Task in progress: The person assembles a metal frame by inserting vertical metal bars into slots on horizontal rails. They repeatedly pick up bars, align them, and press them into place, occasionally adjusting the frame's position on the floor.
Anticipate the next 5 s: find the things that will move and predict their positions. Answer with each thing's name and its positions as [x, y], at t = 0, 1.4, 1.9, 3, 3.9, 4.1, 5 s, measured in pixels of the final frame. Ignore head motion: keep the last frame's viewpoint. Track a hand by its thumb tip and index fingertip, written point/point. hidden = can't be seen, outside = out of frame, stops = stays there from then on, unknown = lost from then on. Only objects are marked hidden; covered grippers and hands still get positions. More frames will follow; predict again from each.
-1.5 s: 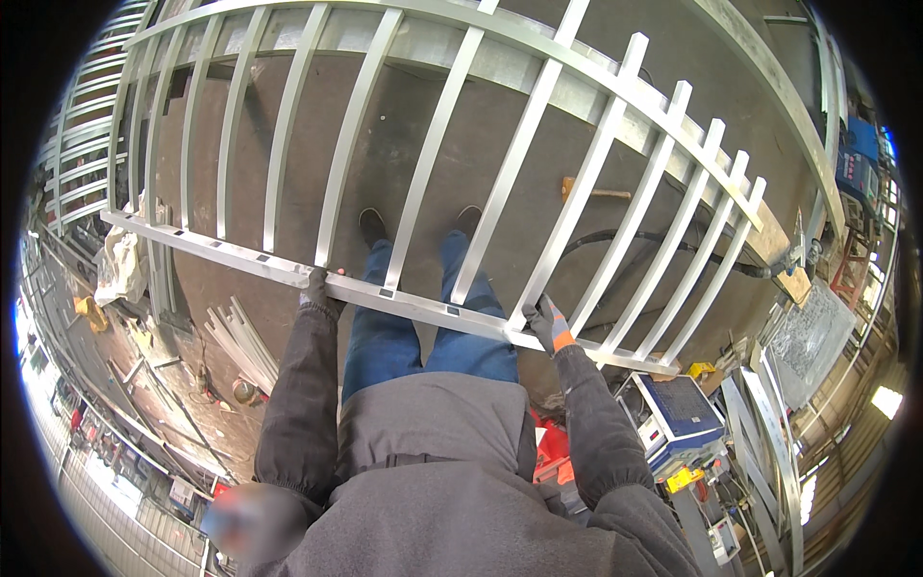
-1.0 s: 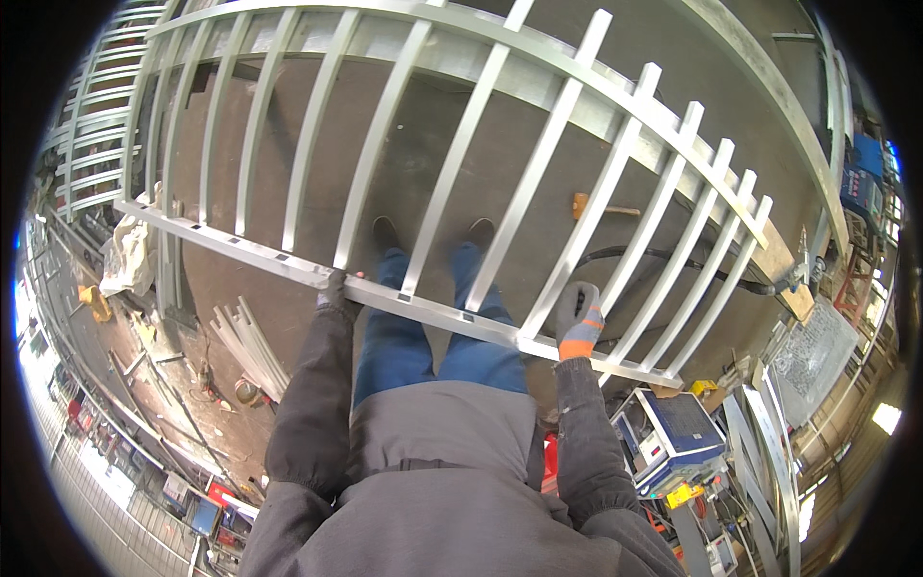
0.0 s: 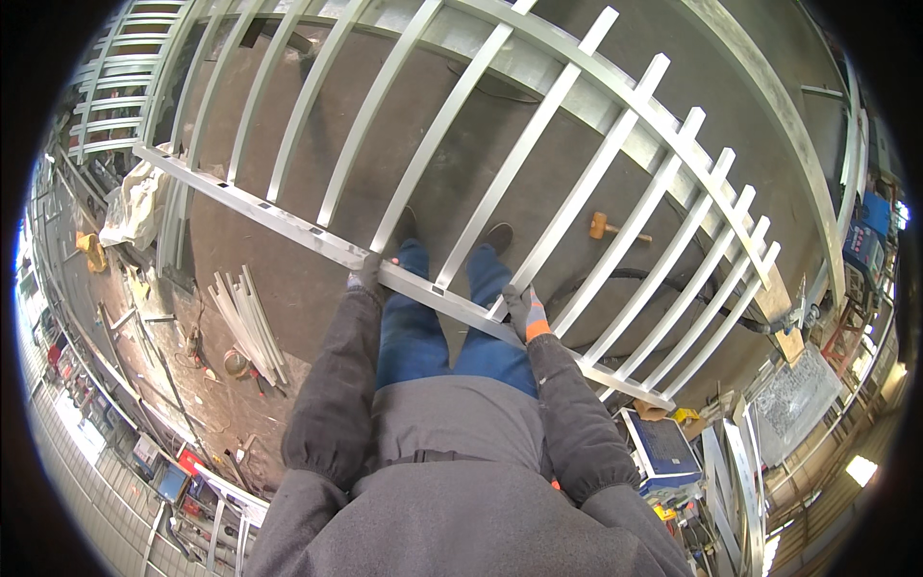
slotted metal rail: [404, 283] [396, 276] [395, 276] [379, 264] [394, 270] stops
square metal bar: [438, 125] [438, 125] [438, 125] [438, 125] [466, 111] [465, 113] [472, 116]
left hand: [377, 252]/[375, 253] [388, 252]/[386, 254] [388, 253]/[386, 255] [353, 247]/[378, 245] [384, 246]/[395, 244] [386, 250]/[398, 246] [380, 245]/[393, 245]
right hand: [505, 288]/[509, 282] [457, 254]/[463, 251] [456, 255]/[467, 244] [442, 242]/[455, 241] [401, 223]/[407, 222] [402, 225]/[404, 228] [393, 238]/[401, 236]

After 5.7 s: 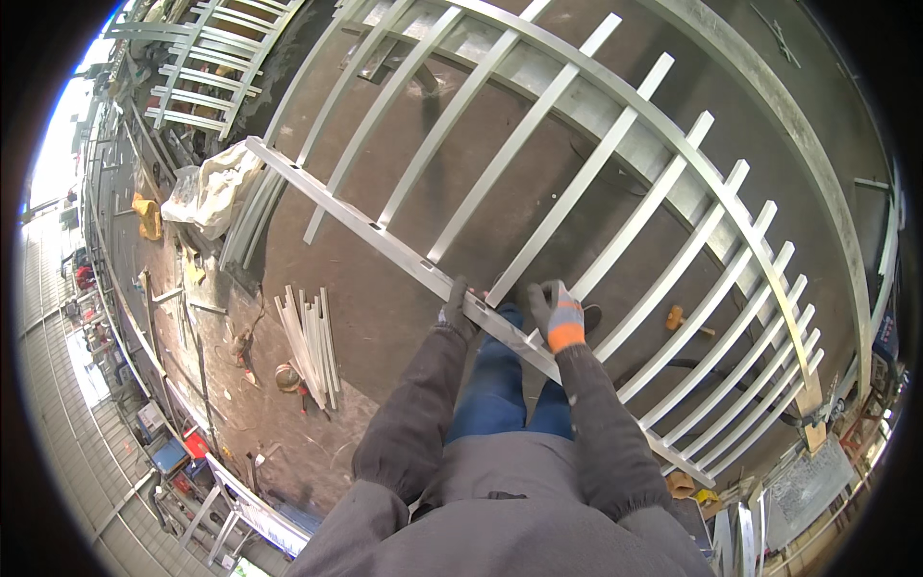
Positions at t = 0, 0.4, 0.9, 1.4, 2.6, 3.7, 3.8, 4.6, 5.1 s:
slotted metal rail: [498, 326] [488, 323] [484, 327] [483, 330] [468, 295] [456, 296] [456, 296] [451, 306] [460, 307]
square metal bar: [584, 177] [577, 175] [582, 178] [590, 169] [557, 169] stops
left hand: [459, 278]/[468, 289] [466, 282]/[472, 292] [459, 288]/[467, 295] [463, 292]/[469, 299] [434, 249]/[448, 261] [413, 255]/[441, 268] [413, 256]/[442, 268] [400, 264]/[439, 271] [436, 275]/[443, 275]
right hand: [528, 299]/[544, 295] [497, 279]/[508, 273] [494, 284]/[511, 272] [498, 284]/[502, 279] [462, 232]/[469, 224] [460, 238]/[468, 236] [461, 238]/[469, 235] [446, 247]/[456, 246] [461, 217]/[475, 217]

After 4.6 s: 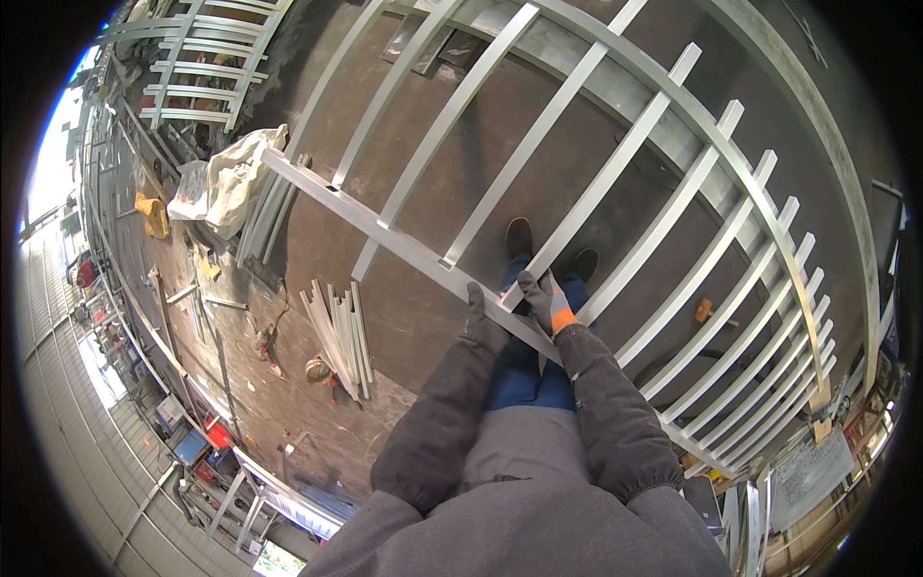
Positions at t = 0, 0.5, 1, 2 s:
slotted metal rail: [519, 329] [524, 325] [468, 284] [481, 282]
square metal bar: [534, 136] [534, 136] [545, 124] [550, 121]
left hand: [465, 286]/[504, 290] [500, 293]/[504, 290] stops
right hand: [520, 274]/[523, 266] [542, 248]/[554, 247] [464, 222]/[487, 213] [476, 224]/[490, 217]

